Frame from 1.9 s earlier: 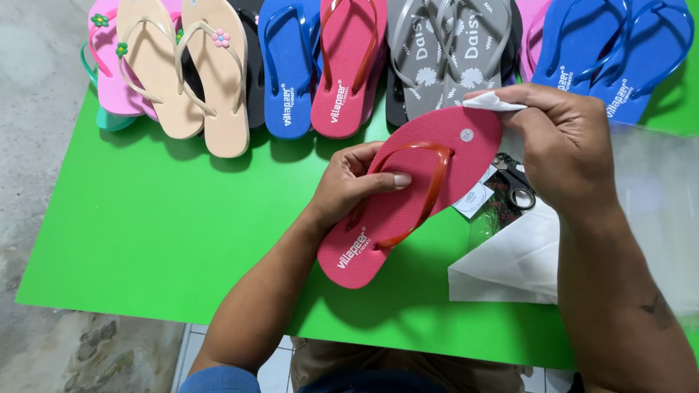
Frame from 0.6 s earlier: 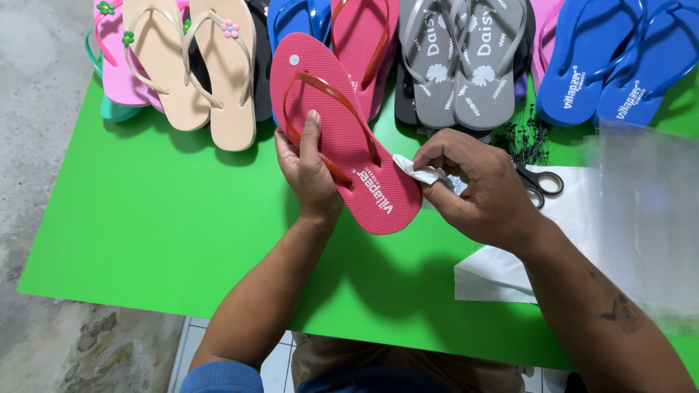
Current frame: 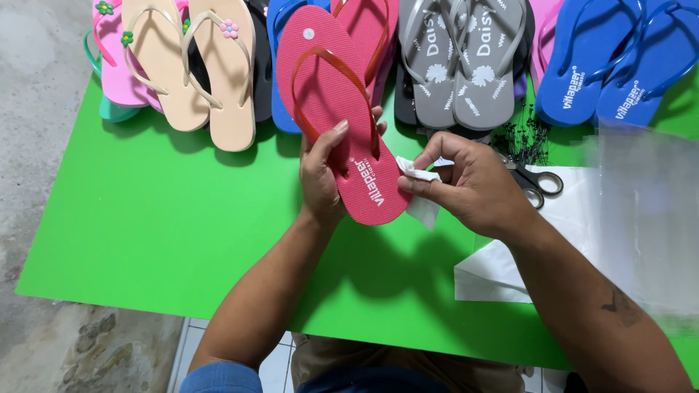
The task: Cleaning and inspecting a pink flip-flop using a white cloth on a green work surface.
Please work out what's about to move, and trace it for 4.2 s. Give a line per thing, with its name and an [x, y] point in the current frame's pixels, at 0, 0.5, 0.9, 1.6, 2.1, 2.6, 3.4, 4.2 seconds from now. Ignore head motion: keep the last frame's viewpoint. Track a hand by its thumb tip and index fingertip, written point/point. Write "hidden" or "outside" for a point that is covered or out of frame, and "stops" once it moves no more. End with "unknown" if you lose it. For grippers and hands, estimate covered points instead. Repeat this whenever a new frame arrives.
pink flip-flop with red straps: [339, 114] [432, 172] [424, 198] [391, 162] [387, 153] [399, 170] [415, 155] [379, 144]
small white cloth: [419, 175] [531, 86] [487, 115] [387, 228] [418, 256] [406, 154] [491, 134] [413, 234]
left hand: [345, 124]/[345, 96] [407, 154]/[444, 175] [420, 159]/[443, 133] [372, 122]/[383, 97] [375, 135]/[413, 134] [382, 145]/[412, 148] [413, 157]/[420, 158] [363, 121]/[396, 147]
right hand: [403, 185]/[416, 174] [528, 84]/[528, 66] [502, 124]/[476, 97] [398, 231]/[375, 223] [430, 260]/[401, 251] [414, 154]/[408, 135] [496, 134]/[504, 128] [400, 238]/[414, 228]

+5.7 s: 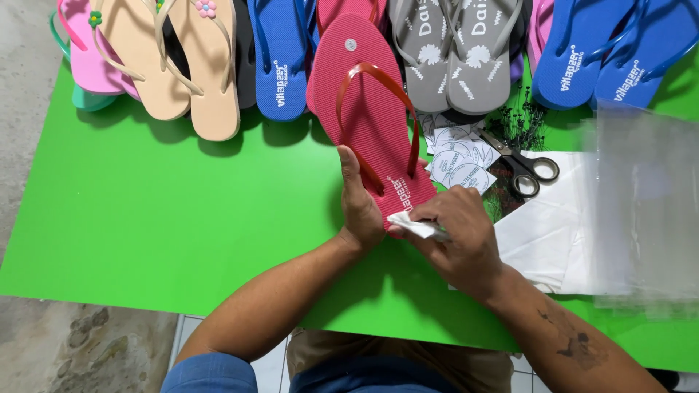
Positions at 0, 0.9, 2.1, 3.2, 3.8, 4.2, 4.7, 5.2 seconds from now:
pink flip-flop with red straps: [369, 122] [411, 134] [456, 170] [455, 163] [471, 190] [467, 175] [448, 163] [412, 134]
small white cloth: [416, 226] [469, 193] [515, 162] [552, 143] [529, 153] [468, 203] [493, 185] [438, 206]
left hand: [346, 157]/[400, 141] [376, 150]/[431, 150] [447, 212]/[450, 211] [435, 178]/[456, 216] [477, 239]/[461, 239] [465, 215]/[465, 222] [428, 172]/[456, 204] [376, 148]/[438, 137]
right hand: [394, 226]/[412, 218] [442, 177]/[444, 168] [487, 149]/[513, 152] [549, 131]/[556, 131] [515, 148]/[525, 133] [468, 194]/[455, 184] [495, 175]/[489, 165] [435, 198]/[432, 188]

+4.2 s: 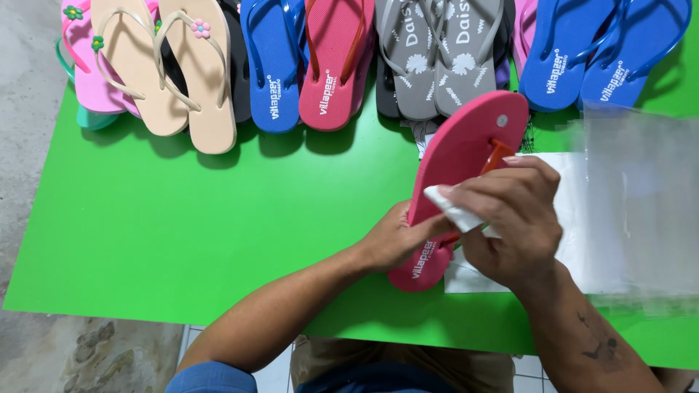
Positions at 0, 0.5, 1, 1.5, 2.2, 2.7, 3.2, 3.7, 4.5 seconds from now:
pink flip-flop with red straps: [457, 180] [437, 169] [400, 142] [360, 129] [374, 173] [350, 254] [356, 255] [317, 219] [317, 219]
pink flip-flop with red straps: [333, 55] [333, 55] [333, 55] [333, 55] [333, 55] [333, 55] [326, 56] [307, 52] [444, 115]
small white cloth: [454, 207] [478, 189] [426, 211] [391, 248] [412, 231] [401, 285] [402, 278] [395, 261] [446, 197]
left hand: [455, 219]/[457, 225] [418, 179]/[447, 209] [366, 157]/[425, 145] [329, 144]/[402, 156] [340, 122]/[337, 105] [323, 103]/[293, 82] [341, 115]/[309, 74] [336, 138]/[284, 90] [377, 163]/[372, 116]
right hand: [454, 198]/[441, 189] [479, 179]/[472, 170] [423, 203]/[420, 194] [391, 245]/[383, 241] [404, 240]/[402, 231] [389, 295]/[395, 295] [391, 288]/[394, 286] [384, 271]/[386, 270] [430, 197]/[444, 194]

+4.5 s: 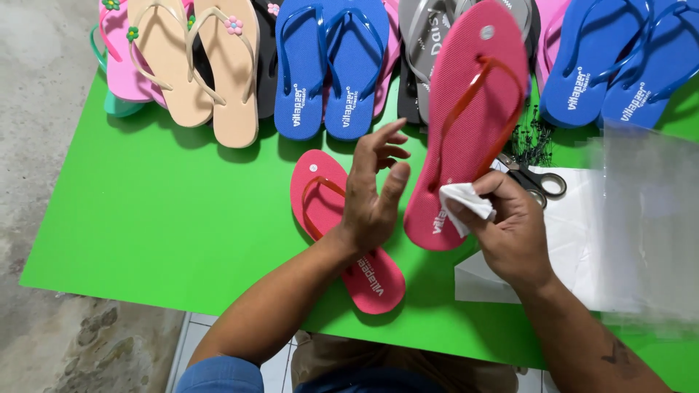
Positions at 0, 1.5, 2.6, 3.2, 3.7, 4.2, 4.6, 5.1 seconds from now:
pink flip-flop with red straps: [472, 122] [442, 200] [439, 206] [425, 177] [415, 167] [445, 190] [437, 182] [431, 182]
small white cloth: [464, 204] [523, 179] [497, 185] [474, 200] [450, 221] [478, 195] [459, 208] [444, 233]
left hand: [401, 165]/[397, 120] [442, 194]/[444, 181] [446, 194]/[449, 168] [407, 159]/[414, 143] [377, 152]/[391, 136] [434, 181]/[448, 151] [411, 168]/[418, 140] [415, 166]/[422, 137]
right hand: [448, 203]/[462, 201] [508, 176]/[524, 175] [511, 199]/[484, 166] [476, 193]/[464, 172] [458, 222]/[441, 200] [464, 195]/[455, 183] [440, 214]/[430, 197] [435, 230]/[425, 229]

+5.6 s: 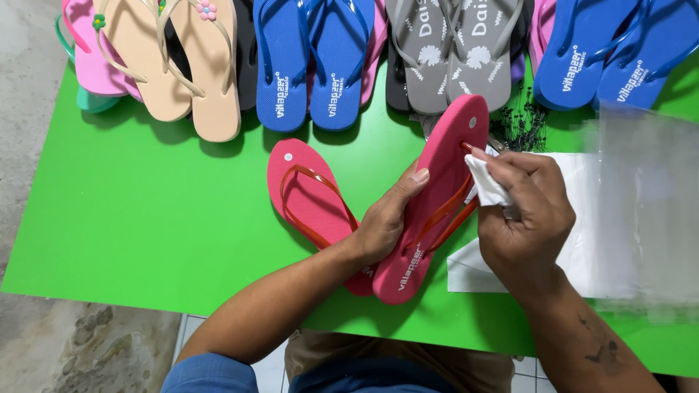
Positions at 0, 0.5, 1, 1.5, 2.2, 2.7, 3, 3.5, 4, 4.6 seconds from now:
pink flip-flop with red straps: [435, 199] [426, 181] [420, 179] [473, 103] [449, 123] [456, 135] [462, 146] [467, 139] [466, 142] [456, 127]
small white cloth: [487, 181] [427, 238] [586, 123] [678, 13] [529, 62] [498, 74] [470, 107] [555, 32] [511, 59] [571, 26]
left hand: [424, 172]/[450, 151] [388, 159]/[408, 146] [392, 147]/[442, 134] [470, 90]/[479, 70] [457, 105]/[459, 88] [477, 134]/[470, 103] [484, 147]/[481, 113] [487, 146]/[480, 113] [490, 153]/[486, 109] [474, 130]/[463, 100]
right hand: [493, 175]/[481, 151] [426, 233]/[412, 215] [558, 115]/[615, 85] outside [494, 60]/[513, 59] [477, 70]/[494, 58] [481, 99]/[476, 91] [536, 4]/[581, 10] [490, 45]/[522, 39] outside/[596, 7]

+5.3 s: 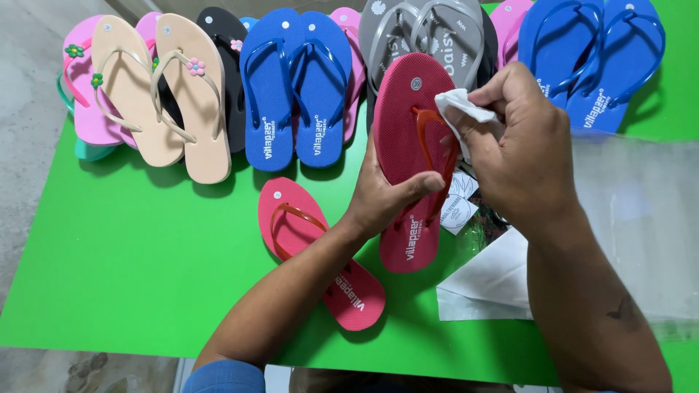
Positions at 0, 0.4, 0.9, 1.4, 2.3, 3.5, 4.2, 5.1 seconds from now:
pink flip-flop with red straps: [415, 162] [404, 161] [420, 173] [425, 176] [408, 168] [421, 172] [407, 151] [385, 131]
small white cloth: [464, 111] [444, 119] [428, 132] [438, 110] [422, 119] [428, 115] [462, 181] [456, 192]
left hand: [440, 178]/[410, 109] [424, 148]/[356, 103] [453, 188]/[366, 110] [419, 159]/[379, 107] [395, 152]/[349, 108] [407, 158]/[376, 97] [396, 132]/[359, 73] [370, 112]/[324, 57]
right hand: [447, 107]/[478, 107] [428, 118]/[451, 114] [409, 130]/[430, 124] [415, 105]/[440, 103] [405, 118]/[425, 112] [453, 110]/[429, 109] [469, 191]/[451, 178] [470, 197]/[445, 199]

